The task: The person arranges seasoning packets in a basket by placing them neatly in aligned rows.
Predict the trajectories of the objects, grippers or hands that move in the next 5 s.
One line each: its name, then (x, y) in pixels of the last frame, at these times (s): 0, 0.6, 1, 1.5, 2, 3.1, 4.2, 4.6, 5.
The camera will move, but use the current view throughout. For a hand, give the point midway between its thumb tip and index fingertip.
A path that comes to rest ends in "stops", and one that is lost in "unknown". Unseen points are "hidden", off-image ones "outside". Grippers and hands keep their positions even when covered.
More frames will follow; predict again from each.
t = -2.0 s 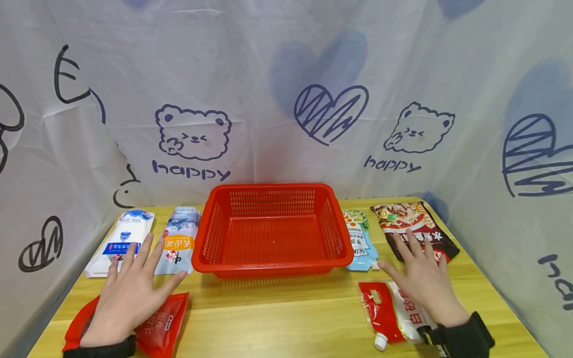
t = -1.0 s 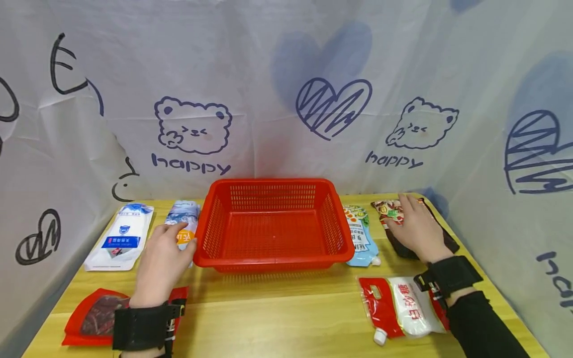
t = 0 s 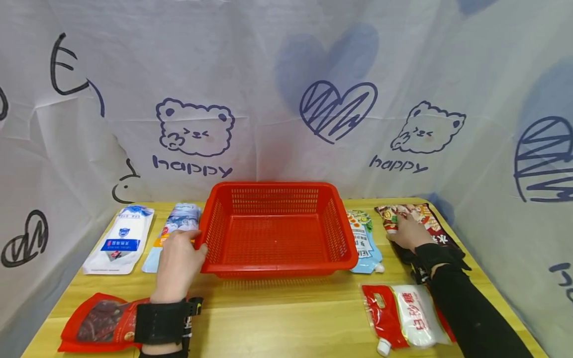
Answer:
dark brown fish seasoning packet: (420, 228) (420, 226) (419, 225) (414, 225) (405, 217) (359, 198) (324, 199) (308, 207) (301, 213)
left hand: (205, 235) (205, 235) (205, 235) (205, 235) (205, 236) (205, 235) (252, 207) (265, 207) (274, 210)
right hand: (385, 223) (392, 223) (397, 224) (402, 224) (401, 221) (366, 209) (332, 216) (316, 223) (301, 232)

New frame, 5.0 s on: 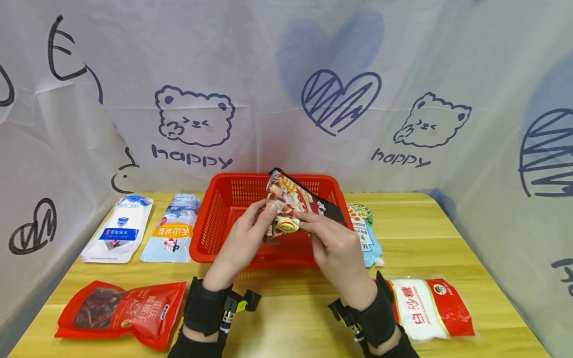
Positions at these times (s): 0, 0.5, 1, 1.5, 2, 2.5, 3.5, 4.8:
dark brown fish seasoning packet: (301, 204) (298, 206) (296, 206) (290, 208) (292, 211) (295, 214) (296, 227) (291, 199)
left hand: (274, 202) (268, 206) (258, 201) (247, 199) (248, 201) (252, 202) (260, 208) (251, 196)
right hand: (301, 224) (293, 227) (289, 226) (318, 200) (331, 196) (327, 201) (328, 203) (321, 204)

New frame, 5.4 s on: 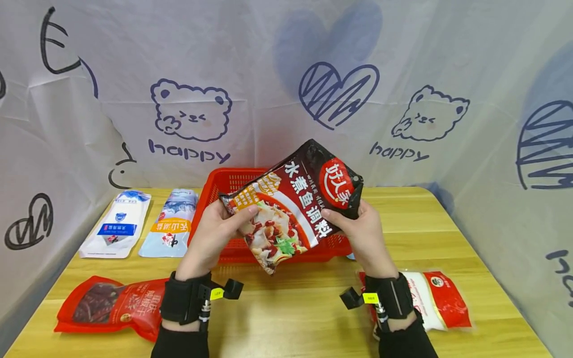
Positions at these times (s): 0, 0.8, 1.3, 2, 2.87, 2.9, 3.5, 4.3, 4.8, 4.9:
dark brown fish seasoning packet: (292, 204) (291, 191) (296, 187) (307, 192) (293, 214) (294, 214) (291, 203) (290, 198) (291, 215) (292, 223)
left hand: (255, 203) (252, 194) (257, 193) (264, 205) (271, 212) (271, 212) (264, 201) (261, 197) (251, 198) (254, 200)
right hand: (324, 201) (330, 191) (309, 198) (321, 199) (310, 213) (309, 213) (308, 206) (309, 209) (317, 212) (315, 216)

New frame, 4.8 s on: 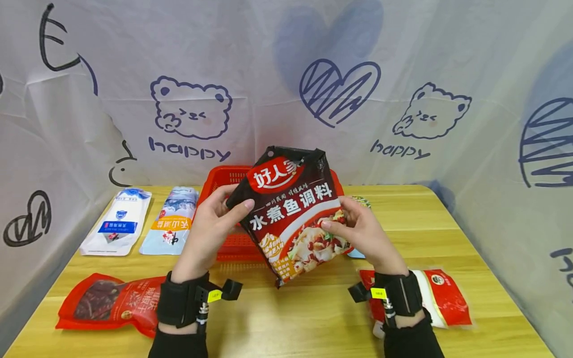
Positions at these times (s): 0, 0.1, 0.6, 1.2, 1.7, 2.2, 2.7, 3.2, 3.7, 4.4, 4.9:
dark brown fish seasoning packet: (292, 213) (293, 221) (288, 235) (295, 242) (307, 194) (332, 178) (325, 187) (320, 199) (326, 206) (322, 209) (322, 209)
left hand: (252, 196) (254, 199) (263, 214) (272, 211) (253, 188) (276, 217) (290, 247) stops
right hand: (317, 210) (316, 214) (306, 226) (303, 234) (323, 199) (334, 194) (328, 201) (328, 203) (351, 194) (372, 187) (380, 235)

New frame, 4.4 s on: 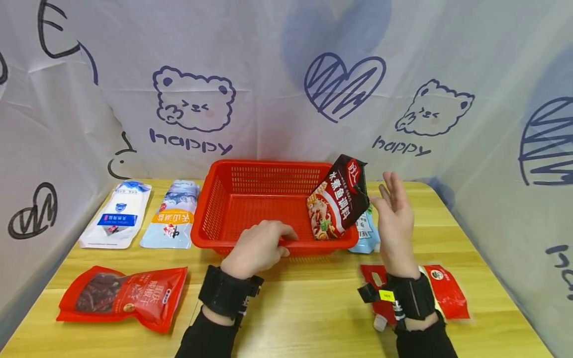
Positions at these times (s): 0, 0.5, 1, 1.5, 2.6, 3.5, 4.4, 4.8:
red and white sugar pouch with spout: (419, 291) (419, 291) (419, 291) (413, 290) (389, 262) (325, 218) (295, 214) (297, 218)
left hand: (291, 244) (291, 244) (291, 244) (291, 244) (291, 244) (291, 209) (271, 200) (271, 197)
right hand: (376, 183) (383, 231) (388, 270) (390, 271) (384, 243) (330, 203) (302, 193) (304, 195)

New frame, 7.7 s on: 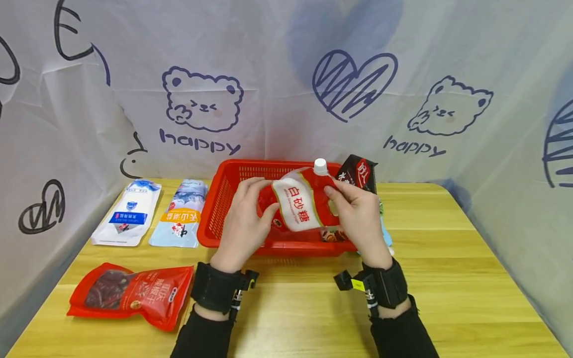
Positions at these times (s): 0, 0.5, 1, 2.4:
red and white sugar pouch with spout: (300, 202) (318, 201) (325, 205) (315, 202)
left hand: (274, 193) (281, 207) (288, 222) (292, 242)
right hand: (323, 184) (337, 179) (341, 180) (320, 182)

